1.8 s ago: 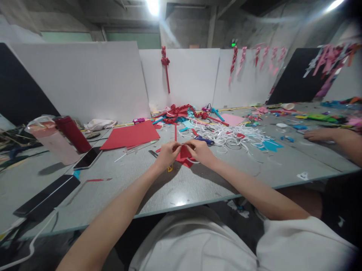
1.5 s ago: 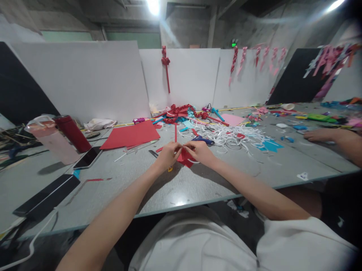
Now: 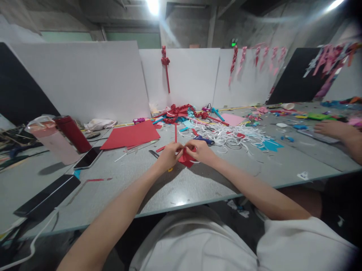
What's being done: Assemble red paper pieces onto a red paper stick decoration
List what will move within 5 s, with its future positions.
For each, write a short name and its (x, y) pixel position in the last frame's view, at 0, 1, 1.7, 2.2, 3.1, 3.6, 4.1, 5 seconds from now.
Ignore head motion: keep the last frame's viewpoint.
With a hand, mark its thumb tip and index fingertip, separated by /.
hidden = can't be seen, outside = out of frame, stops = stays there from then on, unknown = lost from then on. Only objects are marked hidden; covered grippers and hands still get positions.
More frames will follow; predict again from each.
small red paper rectangle: (185, 154) (185, 155) (185, 154) (185, 154) (185, 154) (186, 154) (184, 151) (183, 137)
left hand: (183, 151)/(185, 152) (183, 152)/(185, 153) (183, 152)/(185, 153) (183, 152)/(185, 152) (183, 151)/(183, 152) (183, 151)/(184, 152) (180, 146)/(182, 147) (180, 144)/(179, 146)
right hand: (187, 149)/(185, 150) (186, 150)/(184, 150) (187, 150)/(185, 150) (187, 150)/(184, 150) (188, 148)/(186, 149) (190, 146)/(188, 147) (188, 146)/(187, 148) (188, 142)/(190, 146)

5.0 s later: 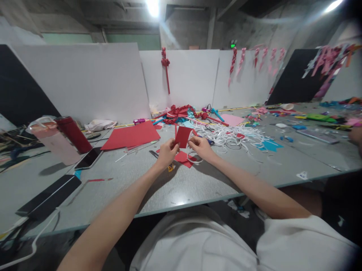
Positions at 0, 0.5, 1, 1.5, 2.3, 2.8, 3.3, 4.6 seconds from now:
small red paper rectangle: (183, 137) (181, 139) (179, 139) (181, 141) (186, 145) (187, 146) (187, 146) (177, 137)
thin white tape backing strip: (190, 135) (188, 136) (185, 139) (186, 148) hidden hidden hidden (208, 130)
left hand: (180, 144)/(180, 146) (186, 151)/(184, 155) (184, 149)/(183, 153) (182, 151)/(184, 153) (181, 153)/(185, 153) (180, 155)/(185, 153) (180, 155)/(184, 153) (175, 145)/(175, 152)
right hand: (188, 142)/(190, 146) (187, 143)/(188, 148) (185, 148)/(187, 150) (186, 150)/(184, 149) (186, 152)/(183, 152) (186, 152)/(186, 153) (186, 152)/(184, 153) (209, 133)/(210, 135)

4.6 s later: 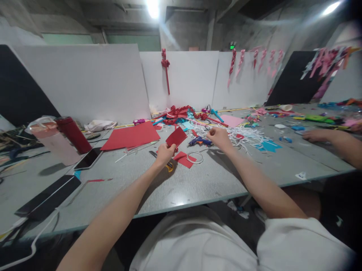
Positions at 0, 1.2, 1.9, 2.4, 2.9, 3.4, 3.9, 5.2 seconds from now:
small red paper rectangle: (176, 138) (183, 149) (183, 151) (182, 151) (182, 150) (182, 187) (182, 187) (181, 145)
left hand: (175, 146)/(175, 153) (180, 150)/(177, 154) (181, 149)/(182, 150) (180, 148)/(179, 149) (178, 144)/(179, 146) (181, 145)/(180, 144) (176, 148)/(178, 145) (175, 142)/(176, 144)
right hand: (209, 134)/(209, 136) (182, 158)/(180, 141) (182, 159)/(179, 143) (183, 157)/(180, 147) (185, 154)/(181, 143) (185, 152)/(182, 150) (181, 176)/(181, 171) (190, 141)/(190, 136)

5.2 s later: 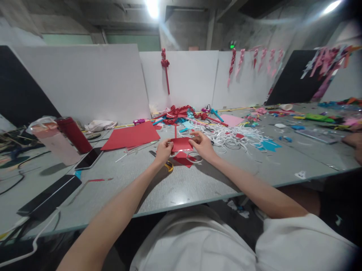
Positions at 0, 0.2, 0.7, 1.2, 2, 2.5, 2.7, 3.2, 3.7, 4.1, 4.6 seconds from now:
small red paper rectangle: (181, 145) (181, 144) (186, 139) (180, 138) (181, 141) (182, 142) (182, 143) (183, 146) (183, 150) (183, 149) (183, 146)
left hand: (175, 142)/(175, 144) (175, 141)/(176, 143) (178, 147)/(181, 142) (177, 140)/(178, 142) (180, 142)/(181, 144) (181, 143)/(180, 142) (181, 144)/(180, 145) (181, 144)/(181, 149) (182, 149)/(181, 153) (181, 146)/(180, 150) (179, 143)/(178, 145)
right hand: (190, 141)/(190, 136) (190, 141)/(187, 137) (195, 137)/(193, 135) (191, 139)/(192, 131) (189, 140)/(186, 139) (188, 142)/(187, 132) (188, 142)/(186, 137) (188, 141)/(186, 143) (185, 150)/(184, 153) (187, 146)/(188, 151) (189, 143)/(190, 149)

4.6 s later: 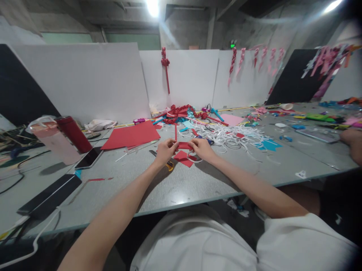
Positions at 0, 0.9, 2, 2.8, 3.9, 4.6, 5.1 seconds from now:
left hand: (179, 143)/(178, 145) (183, 149)/(183, 153) (179, 149)/(182, 150) (178, 145)/(180, 146) (181, 146)/(180, 149) stops
right hand: (189, 143)/(190, 149) (186, 150)/(187, 154) (186, 152)/(188, 155) (187, 150)/(189, 155) stops

